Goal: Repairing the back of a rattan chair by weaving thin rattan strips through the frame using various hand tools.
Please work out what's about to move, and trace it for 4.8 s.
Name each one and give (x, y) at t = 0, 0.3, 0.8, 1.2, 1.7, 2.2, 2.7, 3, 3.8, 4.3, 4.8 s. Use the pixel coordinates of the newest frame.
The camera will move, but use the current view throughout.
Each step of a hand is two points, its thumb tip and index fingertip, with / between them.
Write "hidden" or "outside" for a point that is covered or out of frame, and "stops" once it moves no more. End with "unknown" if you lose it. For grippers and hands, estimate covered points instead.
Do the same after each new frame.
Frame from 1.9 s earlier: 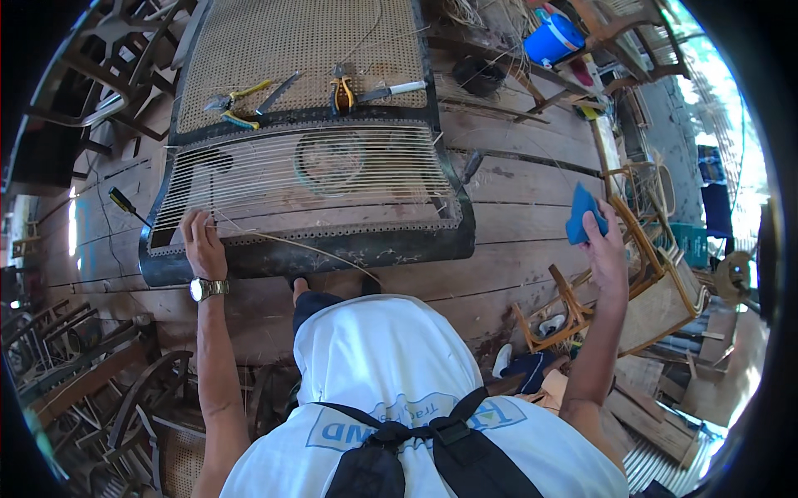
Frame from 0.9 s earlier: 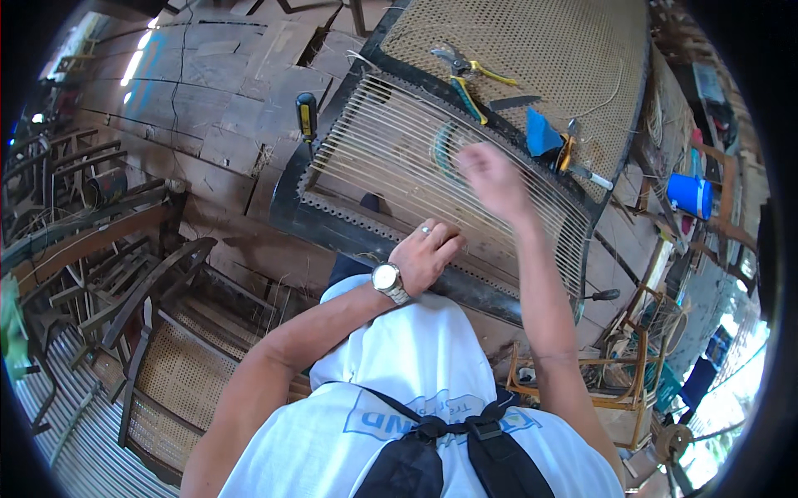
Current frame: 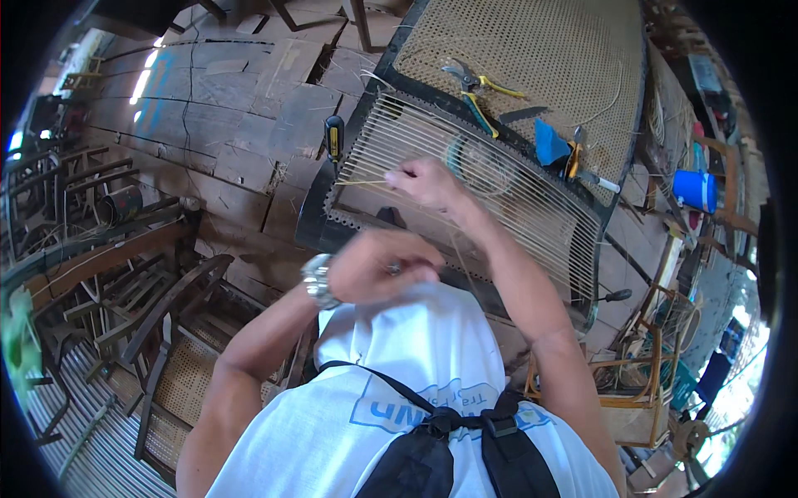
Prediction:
black and yellow screwdriver: (334, 141) (333, 131) (321, 135) (236, 102) (267, 149) (329, 155) (301, 134) (317, 142) (343, 159) stops
thin rattan strip: (418, 199) (453, 213) (454, 241) (447, 244) (443, 240) (450, 243) (481, 252) (493, 255) (514, 287) (506, 258) (532, 270)
left hand: (428, 277)/(432, 266) (348, 128)/(338, 116) (350, 111)/(341, 139) (268, 76)/(281, 120) (251, 106)/(266, 140) (348, 137)/(340, 159) (328, 116)/(311, 145) (328, 122)/(322, 135) (503, 288)/(505, 285) (532, 273)/(529, 268) (500, 260)/(516, 244)
right hand: (390, 181)/(396, 185) (481, 216)/(498, 227) (516, 264)/(525, 279) (516, 267)/(525, 283) (515, 267)/(525, 283) (517, 269)/(525, 285) (511, 266)/(518, 276) (537, 280)/(544, 287) (555, 351)/(554, 356) (497, 378)/(496, 369) (584, 311)/(583, 306)

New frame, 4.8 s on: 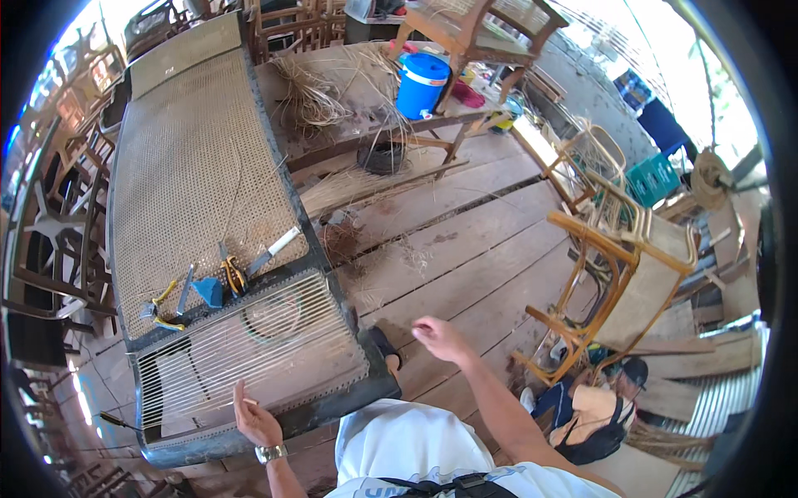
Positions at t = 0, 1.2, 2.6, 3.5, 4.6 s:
thin rattan strip: (281, 383) (259, 421) (284, 406) (270, 406) (268, 377)
left hand: (245, 404)/(240, 384) (306, 404)/(293, 408) (287, 396)/(288, 396) (279, 394)/(275, 397) (276, 361)/(265, 376)
right hand: (414, 334)/(415, 329) (443, 236)/(445, 239) (436, 197)/(439, 200) (439, 212)/(442, 215) (445, 192)/(448, 194)

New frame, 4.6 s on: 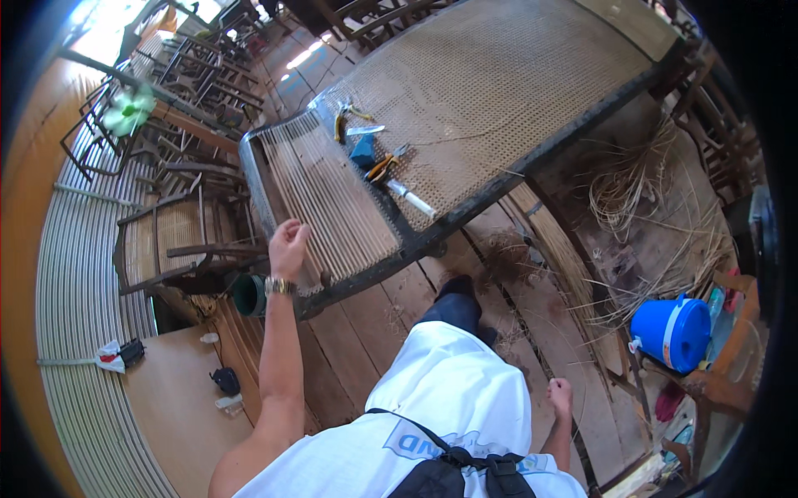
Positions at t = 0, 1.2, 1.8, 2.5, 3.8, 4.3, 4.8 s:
bundle of rattan strips: (623, 187) (623, 187) (643, 194) (629, 174) (629, 173) (626, 173) (629, 182)
left hand: (306, 228)/(298, 221) (592, 193)/(579, 179) (621, 190)/(624, 187) (613, 177)/(619, 169) (617, 163)/(622, 165) (619, 170)/(621, 168) (618, 184)/(623, 182)
right hand: (552, 378)/(550, 382) (523, 387)/(522, 390) (567, 335)/(567, 336) (612, 201)/(629, 200) (636, 209)/(635, 205) (627, 187)/(637, 178) (625, 183)/(629, 187)

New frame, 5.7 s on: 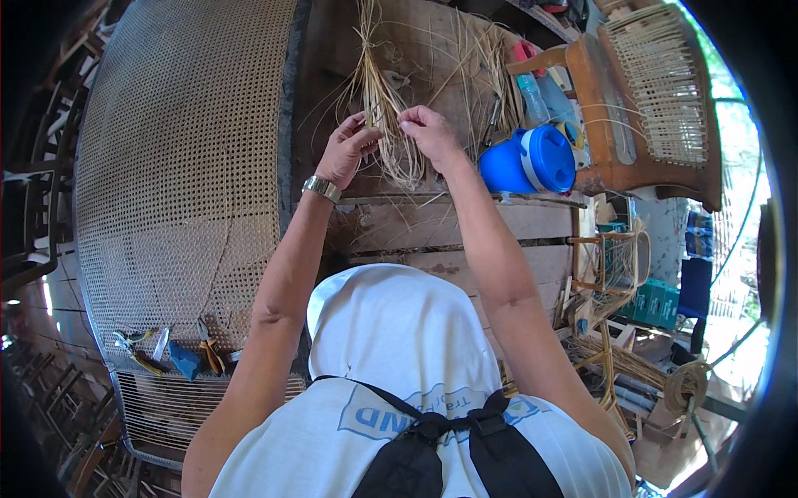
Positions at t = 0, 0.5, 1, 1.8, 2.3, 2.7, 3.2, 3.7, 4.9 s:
long thin rattan strip: hidden hidden hidden hidden (412, 119) (405, 184) (398, 246) (355, 362) outside
left hand: (377, 130)/(374, 115) (335, 144)/(321, 127) (366, 136)/(348, 116) (371, 128)/(359, 114) (358, 139)/(333, 123) (390, 182)/(401, 192) (353, 185)/(361, 185) (158, 492)/(145, 485) outside
right hand: (401, 125)/(399, 119) (408, 129)/(408, 127) (399, 138)/(399, 125) (393, 136)/(395, 132) (414, 128)/(414, 125) (412, 205)/(411, 209) (514, 368)/(516, 373) (445, 278)/(448, 279) (214, 376)/(192, 368)

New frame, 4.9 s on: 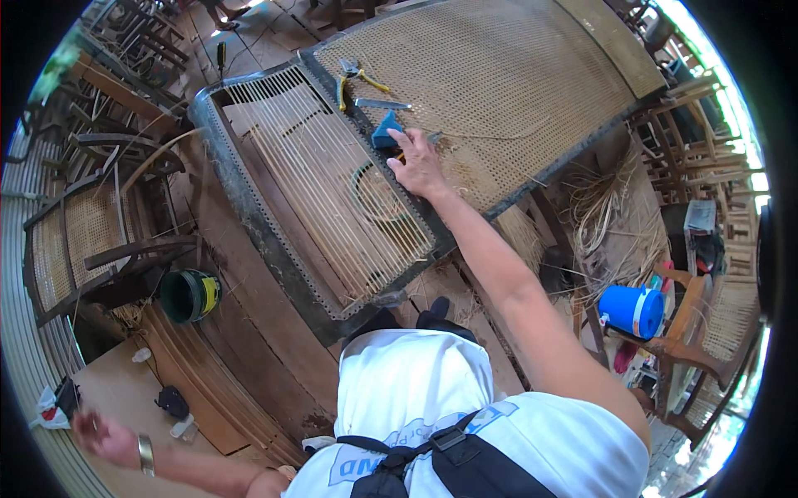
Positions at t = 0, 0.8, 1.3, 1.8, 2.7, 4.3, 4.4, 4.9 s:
blue cloth: (388, 131) (480, 230) (532, 256) (552, 218) (524, 264) (552, 306) (559, 317) (572, 294)
long thin rattan strip: (135, 174) (472, 211) (533, 239) (489, 296) (542, 246) (506, 283) (505, 299) (386, 296)
left hand: (82, 423)/(79, 414) (467, 203)/(475, 209) (530, 274)/(522, 276) (343, 406)/(341, 411) (512, 301)/(505, 307) (207, 184)/(209, 168) (108, 199)/(114, 182) (48, 382)/(64, 371)
right hand: (395, 161)/(398, 135) (509, 228)/(488, 209) (542, 246)/(541, 236) (559, 206)/(561, 204) (533, 250)/(532, 248) (553, 313)/(551, 303) (561, 325)/(560, 315) (575, 285)/(564, 294)

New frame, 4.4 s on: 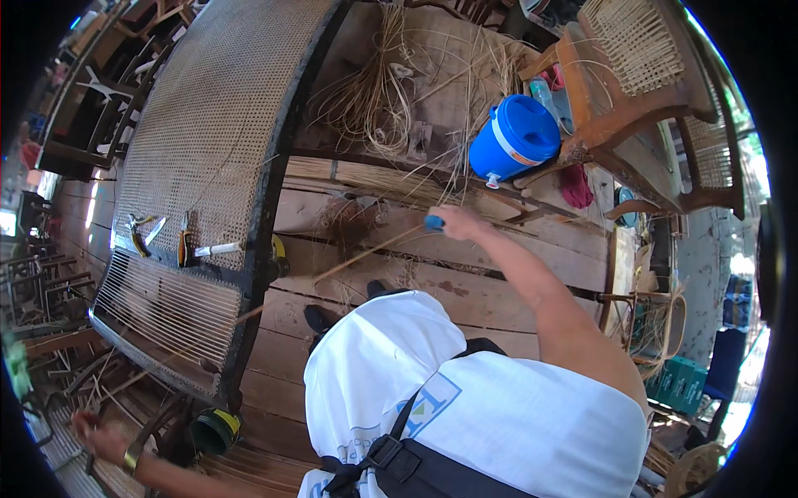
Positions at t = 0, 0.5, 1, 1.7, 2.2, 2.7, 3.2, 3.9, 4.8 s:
blue cloth: (434, 223) (422, 192) (387, 108) (342, 86) (329, 74) stops
bundle of rattan strips: (377, 93) (377, 93) (377, 93) (338, 87) (334, 93) stops
long thin rattan strip: (287, 293) (227, 359) (188, 320) (134, 245) (227, 185) (351, 133) (368, 146) (355, 165) (391, 149)
left hand: (80, 419)/(76, 411) (85, 487)/(86, 480) (66, 325)/(72, 317) (72, 213)/(80, 210) (195, 118)/(201, 117) (341, 120)/(351, 119) (348, 159)/(355, 157) (273, 79)/(276, 84) (317, 167)/(341, 184)
right hand: (444, 227)/(434, 220) (412, 183)/(418, 199) (381, 101)/(392, 109) (331, 82)/(350, 90) (302, 82)/(296, 94) (362, 165)/(353, 170) (377, 180)/(377, 176) (437, 262)/(434, 266) (398, 215)/(394, 216)

